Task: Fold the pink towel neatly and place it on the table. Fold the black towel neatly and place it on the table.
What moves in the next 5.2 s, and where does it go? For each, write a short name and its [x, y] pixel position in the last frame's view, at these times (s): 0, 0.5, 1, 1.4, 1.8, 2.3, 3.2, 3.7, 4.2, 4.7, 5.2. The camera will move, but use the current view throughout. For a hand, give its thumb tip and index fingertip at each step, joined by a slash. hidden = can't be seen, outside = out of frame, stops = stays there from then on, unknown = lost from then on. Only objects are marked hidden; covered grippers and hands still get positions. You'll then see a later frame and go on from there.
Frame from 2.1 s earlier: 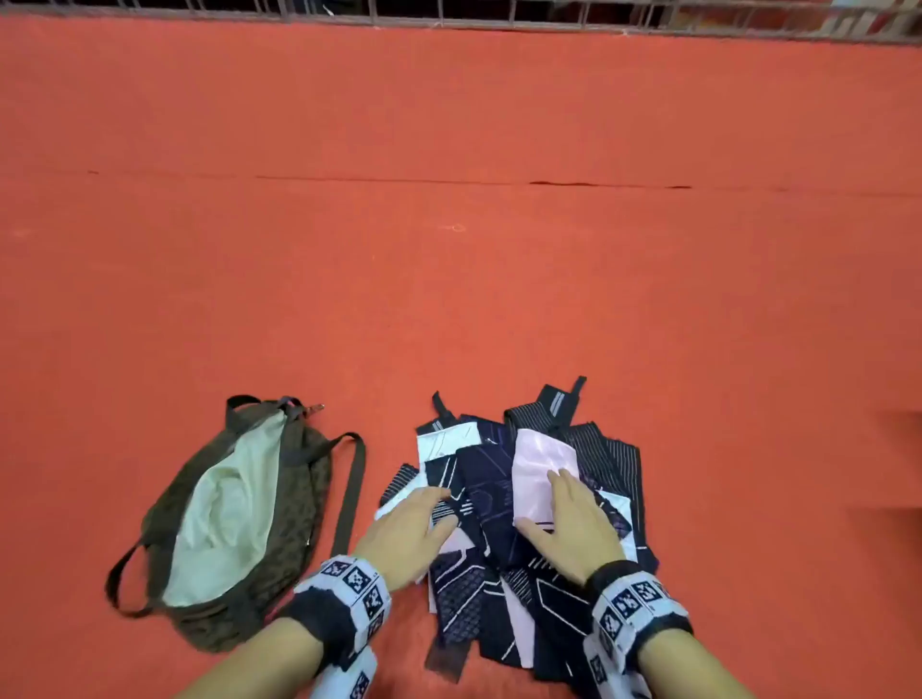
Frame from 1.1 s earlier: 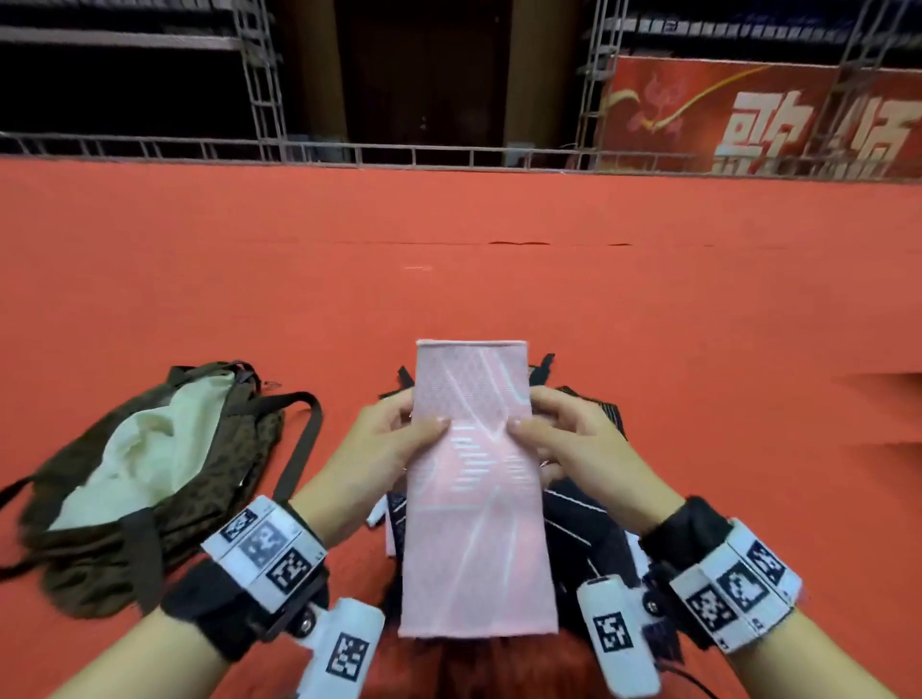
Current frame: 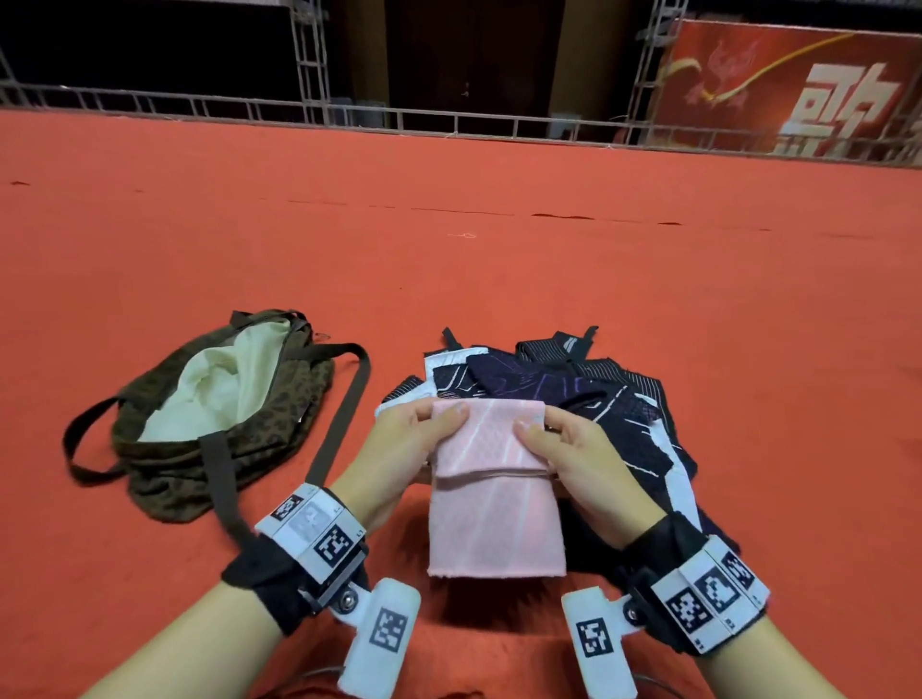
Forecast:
pink patterned towel: [494, 487] [495, 491] [497, 473] [497, 464] [573, 428] [739, 384] [734, 398] [715, 410] stops
black towel with white lines: [630, 429] [630, 429] [630, 429] [630, 429] hidden hidden hidden [648, 400] [638, 327] [500, 403] [485, 474]
left hand: [466, 408]/[476, 417] [471, 430]/[470, 467] [441, 442]/[477, 426] [479, 436]/[481, 425] [529, 411]/[515, 386] [700, 392]/[705, 372] [727, 405]/[708, 400] [607, 369]/[598, 374] [499, 409]/[490, 406] [478, 335]/[491, 339] [431, 371]/[468, 401]
right hand: [519, 426]/[504, 420] [521, 426]/[504, 425] [519, 457]/[508, 435] [543, 429]/[516, 419] [589, 428]/[587, 406] [768, 400]/[769, 379] [731, 420]/[726, 414] [617, 405]/[627, 398] [645, 273]/[631, 266] [535, 344]/[522, 332] [522, 413]/[502, 398]

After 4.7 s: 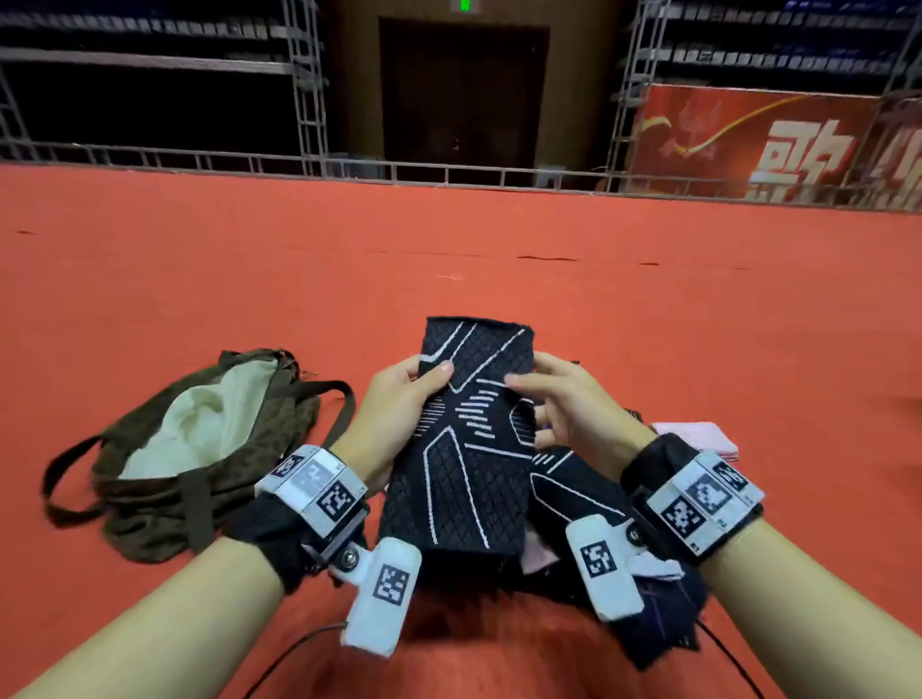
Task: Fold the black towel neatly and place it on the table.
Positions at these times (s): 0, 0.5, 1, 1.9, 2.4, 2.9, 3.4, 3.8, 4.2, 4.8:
black towel with white lines: [465, 432] [457, 501] [458, 491] [460, 473] [463, 460] [485, 438] [617, 403] [711, 403] [698, 436] [698, 436]
left hand: [450, 369]/[462, 373] [405, 404]/[443, 434] [436, 414]/[446, 429] [430, 415]/[439, 435] [428, 399]/[453, 442] [459, 410]/[461, 423] [591, 397]/[574, 385] [691, 398]/[686, 401] [714, 439]/[690, 437] [533, 426]/[507, 436]
right hand: [503, 377]/[491, 366] [495, 445]/[474, 430] [491, 431]/[481, 434] [477, 458]/[471, 430] [491, 457]/[477, 439] [503, 428]/[493, 437] [649, 388]/[637, 398] [737, 402]/[742, 389] [715, 439]/[709, 432] [527, 425]/[560, 438]

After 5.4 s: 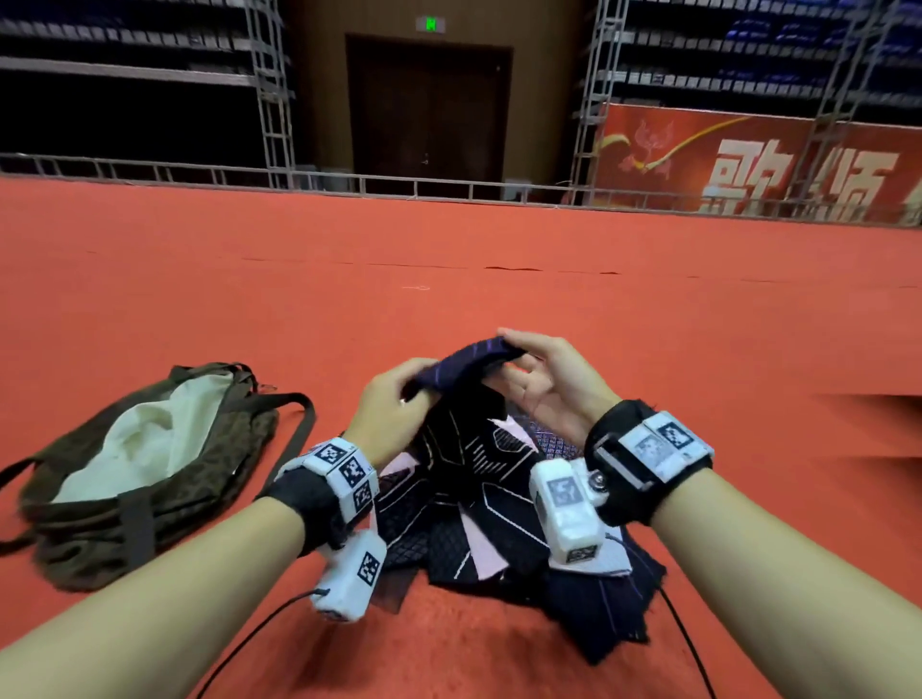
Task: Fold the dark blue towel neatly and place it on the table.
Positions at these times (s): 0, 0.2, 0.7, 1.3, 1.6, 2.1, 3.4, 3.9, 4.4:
dark blue towel with purple lines: [464, 366] [438, 369] [413, 434] [428, 455] [428, 455] [431, 442] [590, 393] [661, 395] [657, 426]
left hand: [439, 393]/[451, 372] [404, 318]/[424, 331] [400, 395]/[413, 377] [412, 406]/[419, 410] [416, 391]/[422, 404] [405, 409]/[416, 404] [561, 376]/[551, 381] unknown
right hand: [500, 335]/[495, 334] [491, 341]/[483, 336] [451, 413]/[438, 394] [470, 414]/[442, 390] [454, 411]/[448, 410] [456, 438]/[453, 411] [608, 387]/[625, 382] [684, 401]/[687, 382] [678, 428]/[662, 417]

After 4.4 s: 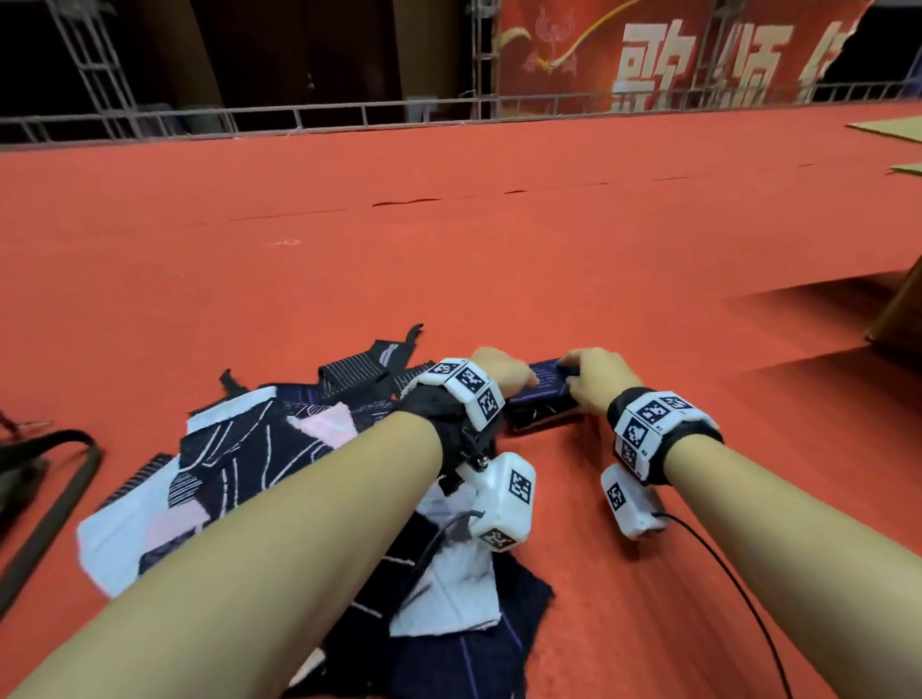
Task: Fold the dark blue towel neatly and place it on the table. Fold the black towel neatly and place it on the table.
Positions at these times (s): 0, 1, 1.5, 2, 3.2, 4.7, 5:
black towel with white lines: [382, 569] [165, 612] [184, 630] [172, 671] [146, 626] [524, 328] [542, 363]
left hand: [534, 381]/[520, 382] [141, 509]/[187, 527] [147, 588]/[172, 550] [121, 577]/[167, 574] [49, 579]/[109, 577] [489, 337]/[483, 324] [519, 371]/[514, 368]
right hand: [573, 380]/[557, 368] [195, 551]/[155, 536] [229, 583]/[213, 566] [253, 585]/[213, 569] [202, 581]/[176, 546] [553, 318]/[566, 304] [570, 362]/[567, 340]

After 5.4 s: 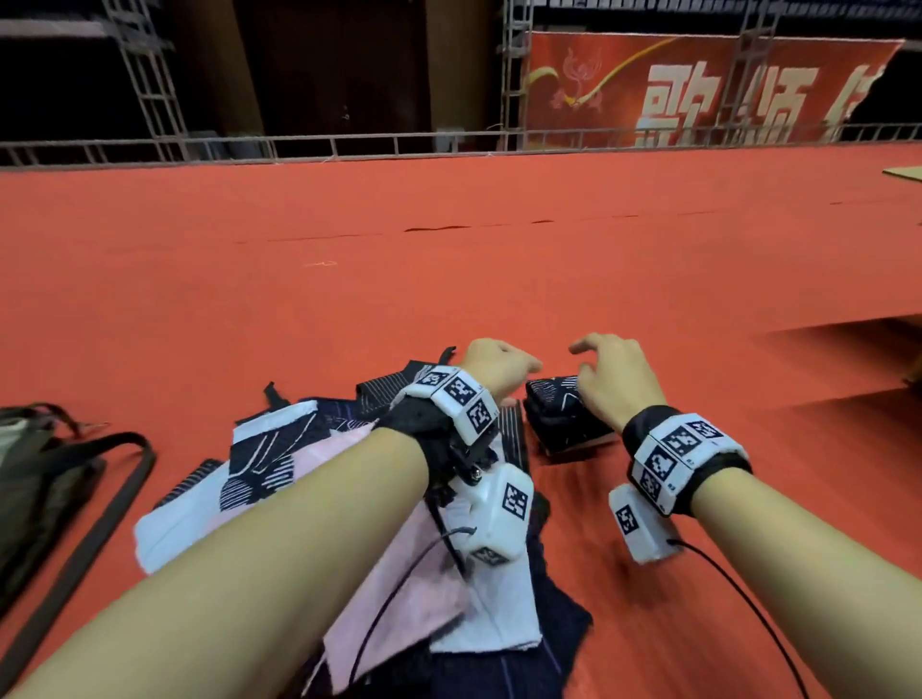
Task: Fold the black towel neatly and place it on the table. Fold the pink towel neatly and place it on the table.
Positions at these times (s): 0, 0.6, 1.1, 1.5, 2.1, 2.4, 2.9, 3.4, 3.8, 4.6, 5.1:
pink patterned towel: [386, 576] [367, 539] [248, 485] [208, 541] [219, 533] [209, 534] [221, 525] [278, 483] [476, 391] [572, 393] [578, 382]
left hand: [535, 363]/[537, 366] [315, 474]/[300, 469] [210, 413]/[230, 414] [79, 423]/[171, 436] [158, 452]/[190, 453] [182, 508]/[182, 457] [137, 448]/[230, 477] [242, 476]/[241, 462] [423, 382]/[411, 383] [544, 392]/[536, 389] [558, 373]/[545, 385]
right hand: [589, 371]/[567, 355] [363, 483]/[388, 465] [260, 415]/[250, 401] [248, 452]/[192, 448] [234, 462]/[228, 448] [214, 495]/[227, 470] [270, 490]/[229, 480] [305, 490]/[302, 468] [498, 379]/[507, 374] [596, 389]/[598, 387] [612, 365]/[617, 373]

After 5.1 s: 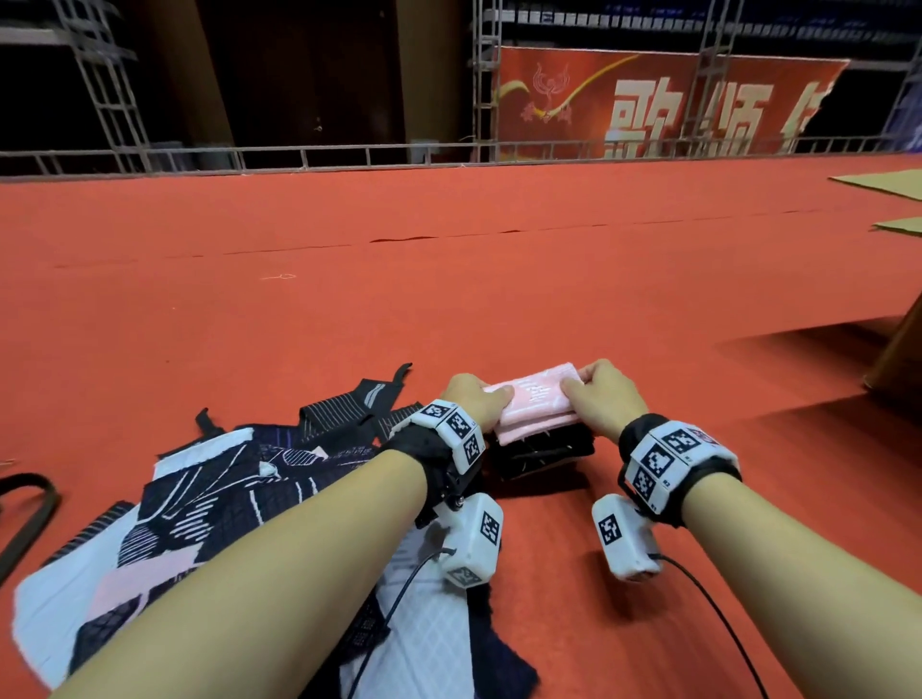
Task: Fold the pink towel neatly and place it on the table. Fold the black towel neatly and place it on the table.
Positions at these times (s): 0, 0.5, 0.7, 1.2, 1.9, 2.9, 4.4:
black towel with white lines: [252, 512] [252, 512] [252, 512] [252, 512] [306, 586] [236, 663] [210, 674]
left hand: [513, 392]/[498, 406] [513, 402]/[494, 416] [513, 407]/[489, 426] [514, 394]/[485, 411] [236, 504]/[195, 525] outside/[145, 638] outside/[92, 643]
right hand: [569, 381]/[575, 390] [554, 398]/[558, 403] [544, 395]/[554, 400] [535, 381]/[560, 400] [260, 502]/[324, 514] [201, 641]/[180, 638] outside/[139, 660]

